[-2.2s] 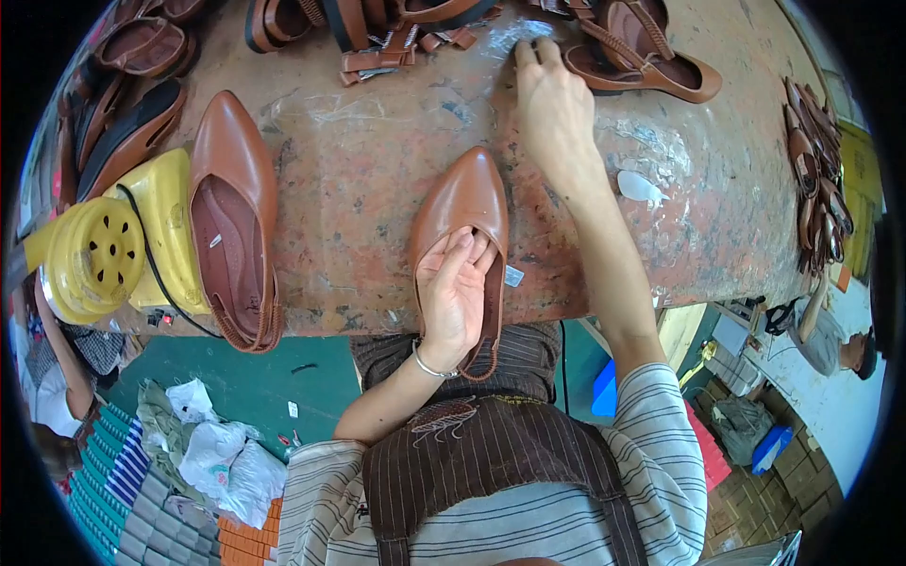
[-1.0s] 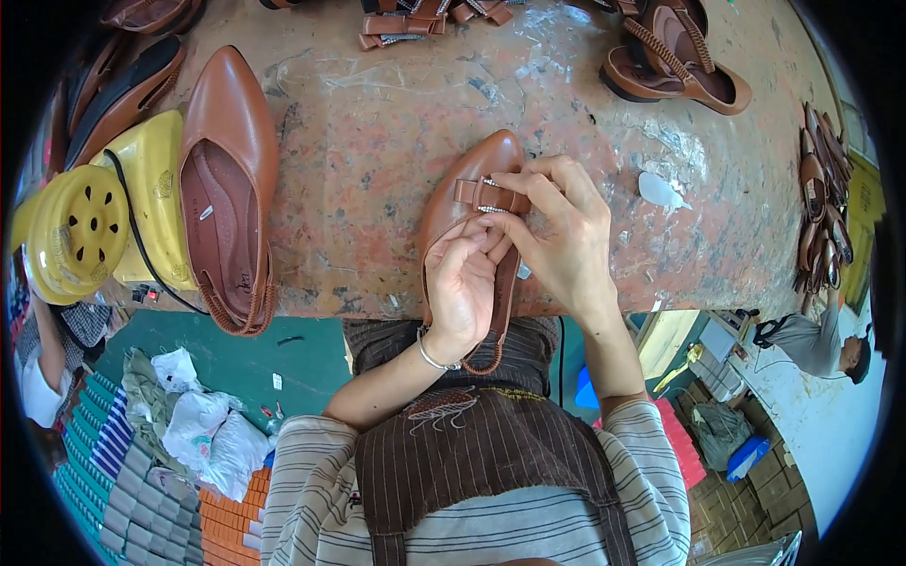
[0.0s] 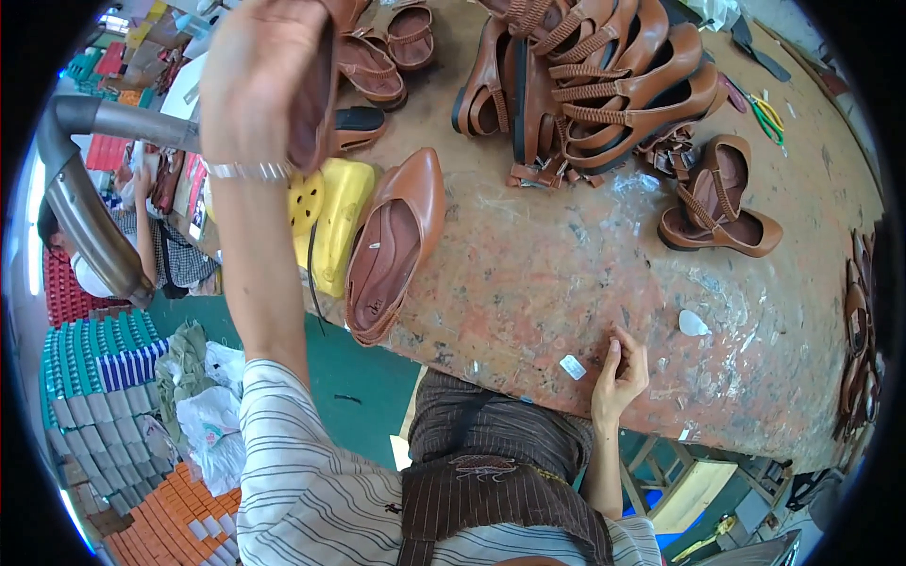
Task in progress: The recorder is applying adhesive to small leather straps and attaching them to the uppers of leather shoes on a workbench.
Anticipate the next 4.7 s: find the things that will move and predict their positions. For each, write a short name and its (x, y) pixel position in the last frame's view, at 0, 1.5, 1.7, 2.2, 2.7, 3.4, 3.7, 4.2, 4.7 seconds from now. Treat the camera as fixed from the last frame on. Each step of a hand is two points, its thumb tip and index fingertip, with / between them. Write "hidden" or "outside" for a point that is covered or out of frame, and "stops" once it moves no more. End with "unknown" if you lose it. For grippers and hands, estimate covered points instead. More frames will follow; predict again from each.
brown slingback shoe: (394, 243) (535, 334) stops
small white glue bottle: (692, 324) (594, 332) (586, 324) (580, 322) (581, 322) (598, 328) (690, 318) stops
left hand: outside (536, 331)/(543, 310) (533, 324)/(540, 313) (534, 318)/(545, 317) (532, 321)/(544, 317) (531, 320)/(545, 317) (531, 319)/(543, 317) (531, 322)/(534, 318) (531, 314)/(533, 324)
right hand: (616, 343)/(618, 330) (579, 342)/(596, 320) (577, 336)/(591, 315) (574, 334)/(589, 321) (577, 331)/(591, 325) (590, 338)/(602, 330) (685, 320)/(694, 311) (598, 214)/(612, 195) (610, 254)/(616, 232)

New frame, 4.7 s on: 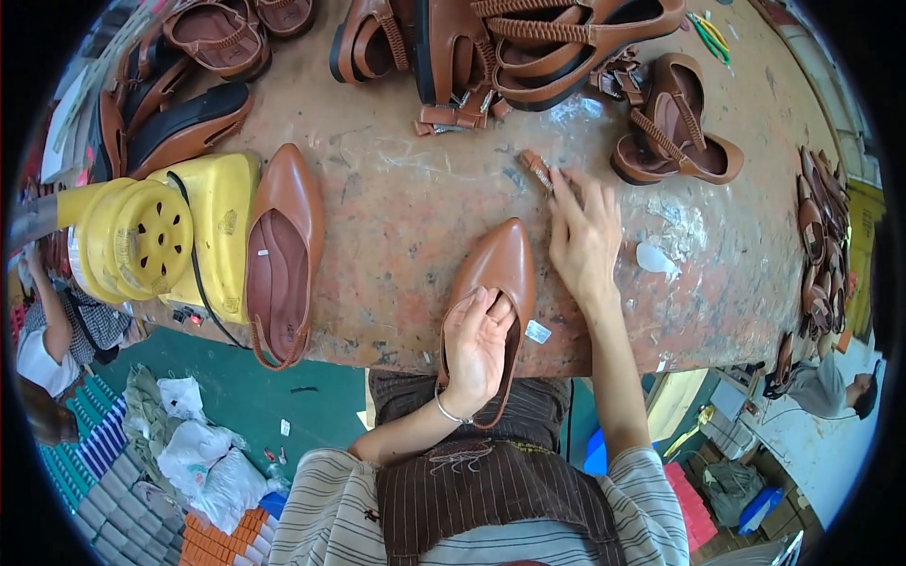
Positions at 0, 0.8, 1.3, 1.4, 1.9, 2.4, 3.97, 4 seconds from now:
brown slingback shoe: (490, 304) (483, 308) (484, 306) (482, 307) (505, 290) (120, 107) stops
stack of brown shoes: (580, 42) (580, 42) (580, 42) (580, 42) (580, 42) (580, 42) (281, 212) (271, 212)
small leather buckle strap: (539, 170) (502, 276) (498, 270) (498, 273) (511, 320) hidden hidden hidden
left hand: (477, 295)/(483, 306) (476, 291)/(494, 266) (478, 286)/(494, 264) (492, 281)/(501, 266) (492, 333)/(504, 297) outside (238, 303)/(210, 235) (230, 302)/(201, 235)
right hand: (555, 202)/(559, 177) (516, 296)/(522, 261) (513, 290)/(517, 254) (513, 291)/(516, 257) (577, 294)/(591, 266) (565, 287)/(585, 258) (363, 321)/(386, 243) (358, 315)/(376, 235)

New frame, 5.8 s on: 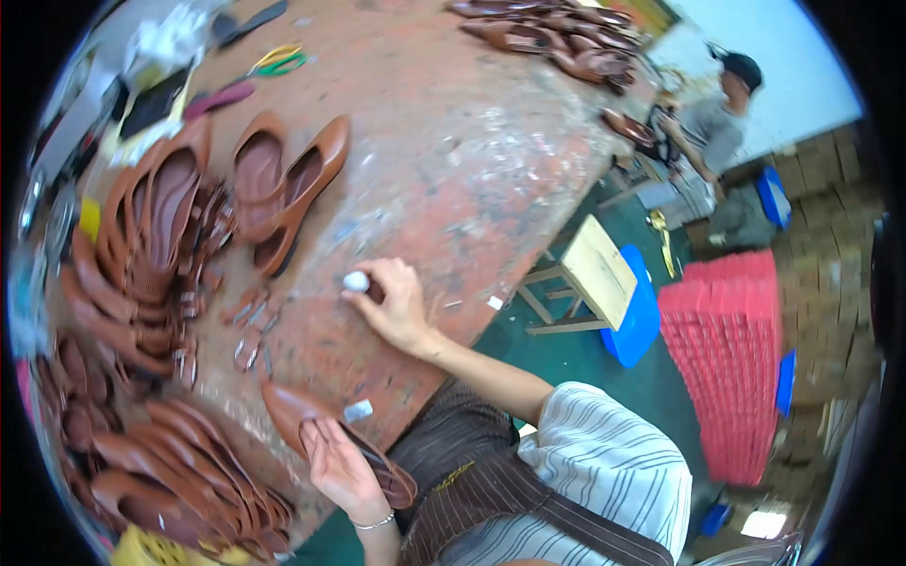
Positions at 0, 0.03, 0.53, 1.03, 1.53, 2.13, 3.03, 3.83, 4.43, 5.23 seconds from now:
brown slingback shoe: (333, 441) (332, 437) (321, 446) (354, 424) (357, 420) (356, 419) (357, 418) (355, 418) (355, 419) (358, 447)
small white glue bottle: (357, 282) (359, 281) (329, 341) (333, 397) (331, 399) (330, 399) (361, 290) (332, 322) (332, 322) (340, 333)
small leather buckle strap: (248, 351) (248, 351) (248, 351) (248, 351) (248, 351) (248, 351) (248, 351) (246, 349) (303, 411) (310, 458)
left hand: (317, 439)/(305, 414) (315, 435)/(303, 411) (300, 439)/(302, 427) (318, 428)/(316, 412) (321, 430)/(316, 405) (320, 431)/(318, 410) (319, 428)/(320, 415) (318, 425)/(323, 423) (317, 428)/(312, 404) (296, 461)/(290, 449)
right hand: (358, 286)/(371, 262) (355, 288)/(367, 267) (331, 353)/(325, 335) (347, 405)/(332, 385) (346, 403)/(336, 385) (343, 404)/(337, 388) (366, 299)/(360, 288) (266, 335)/(246, 326) (329, 407)/(301, 392) (379, 308)/(337, 307)

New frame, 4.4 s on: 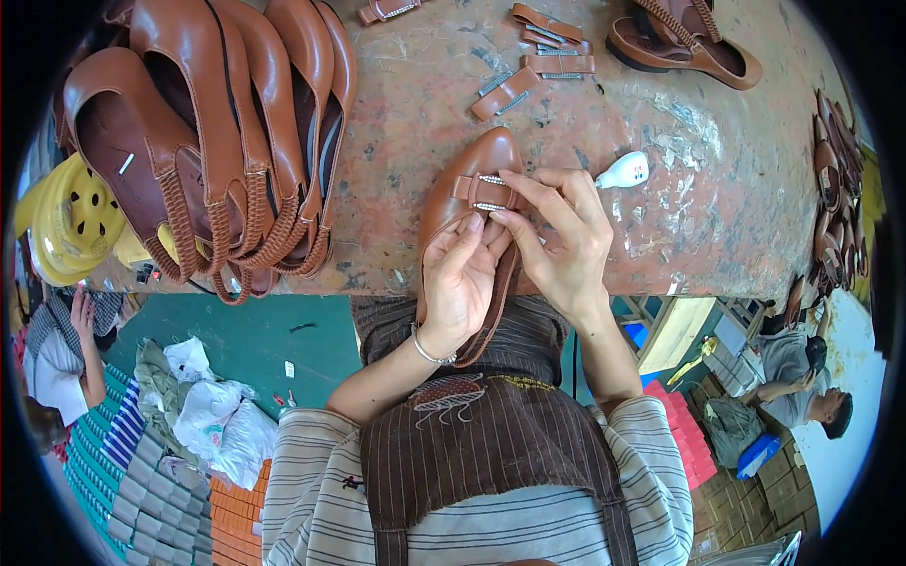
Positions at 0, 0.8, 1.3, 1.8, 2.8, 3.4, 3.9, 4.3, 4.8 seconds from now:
brown slingback shoe: (469, 231) (462, 267) hidden hidden hidden hidden hidden hidden hidden
brown slingback shoe: (130, 153) (130, 153) (130, 153) (131, 137) (469, 207) (464, 232) stops
small white glue bottle: (624, 171) (603, 177) (634, 177) (646, 179) (579, 202) (545, 220) (522, 218) (519, 216) (543, 211)
small leather buckle strap: (490, 192) (496, 276) hidden hidden hidden hidden hidden hidden hidden
left hand: (471, 220)/(489, 191) (463, 258)/(466, 233) unknown
right hand: (508, 215)/(513, 176) (628, 193)/(614, 151) (625, 176)/(626, 151) (632, 178)/(644, 159) (561, 208)/(575, 184) (533, 231)/(547, 203) (518, 227)/(529, 203) (518, 227)/(528, 204) (540, 223)/(548, 198)

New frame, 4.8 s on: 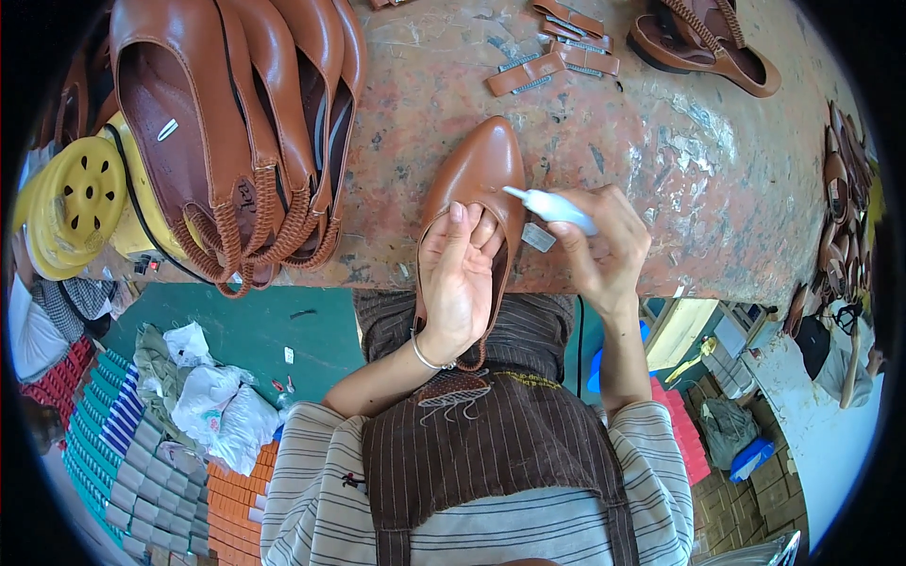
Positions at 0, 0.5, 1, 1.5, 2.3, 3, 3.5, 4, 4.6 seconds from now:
brown slingback shoe: (470, 222) (474, 225) (474, 224) (471, 225) (469, 224) (471, 225) (471, 182) hidden hidden
small white glue bottle: (558, 209) (678, 168) stops
small leather buckle strap: (524, 74) (524, 74) (524, 72) (565, 155) (479, 184) (487, 191) (510, 346) hidden hidden
left hand: (451, 210)/(470, 215) (448, 211)/(464, 228) (451, 206)/(464, 223) (448, 208)/(472, 204) (447, 204)/(474, 172) (481, 188)/(493, 169) (281, 360)/(280, 281) unknown
right hand: (554, 221)/(563, 195) (677, 186)/(703, 178) (559, 87)/(551, 60) (583, 172)/(595, 149) (506, 206)/(506, 168) (558, 208)/(572, 176) (599, 208)/(594, 191) (616, 222)/(619, 206) (651, 165)/(666, 155)

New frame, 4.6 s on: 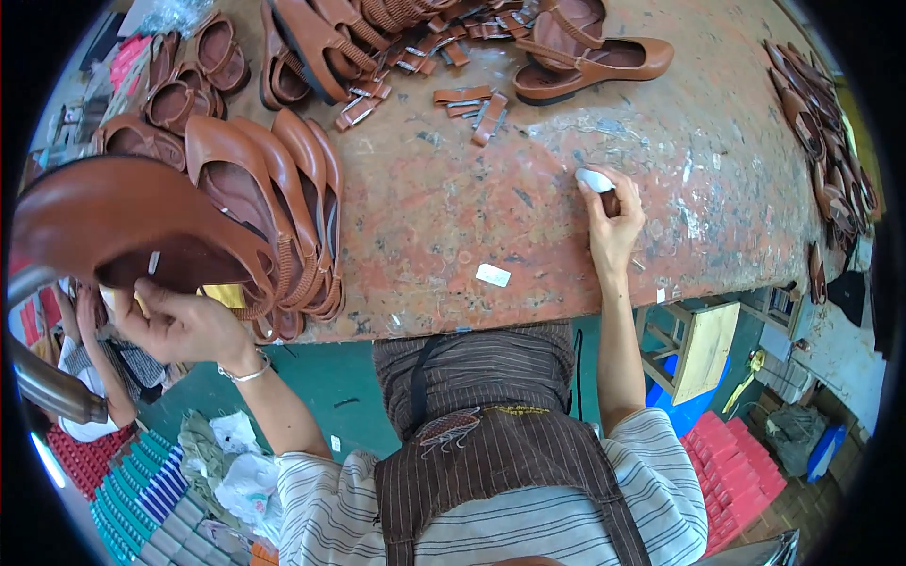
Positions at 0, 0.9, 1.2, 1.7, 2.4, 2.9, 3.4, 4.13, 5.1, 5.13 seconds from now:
brown slingback shoe: (149, 238) (447, 263) stops
small white glue bottle: (595, 181) (482, 233) (478, 233) (471, 233) (472, 232) (474, 233) (486, 233) (599, 171) stops
small leather buckle strap: hidden (485, 119) (485, 119) (485, 119) (485, 119) (485, 119) (485, 119) (485, 119) (488, 175) (476, 192)
left hand: (141, 275)/(125, 268) (447, 266)/(446, 236) (450, 262)/(450, 238) (451, 265)/(450, 240) (451, 266)/(449, 238) (451, 261)/(452, 240) (452, 263)/(451, 238) (447, 262)/(441, 263) (443, 259)/(446, 250) (443, 259)/(446, 251)
right hand: (583, 187)/(593, 173) (490, 246)/(493, 224) (489, 247)/(491, 226) (484, 248)/(489, 229) (486, 245)/(495, 236) (486, 246)/(491, 233) (498, 244)/(501, 229) (574, 210)/(570, 181) (507, 185)/(498, 168) (500, 203)/(492, 188)

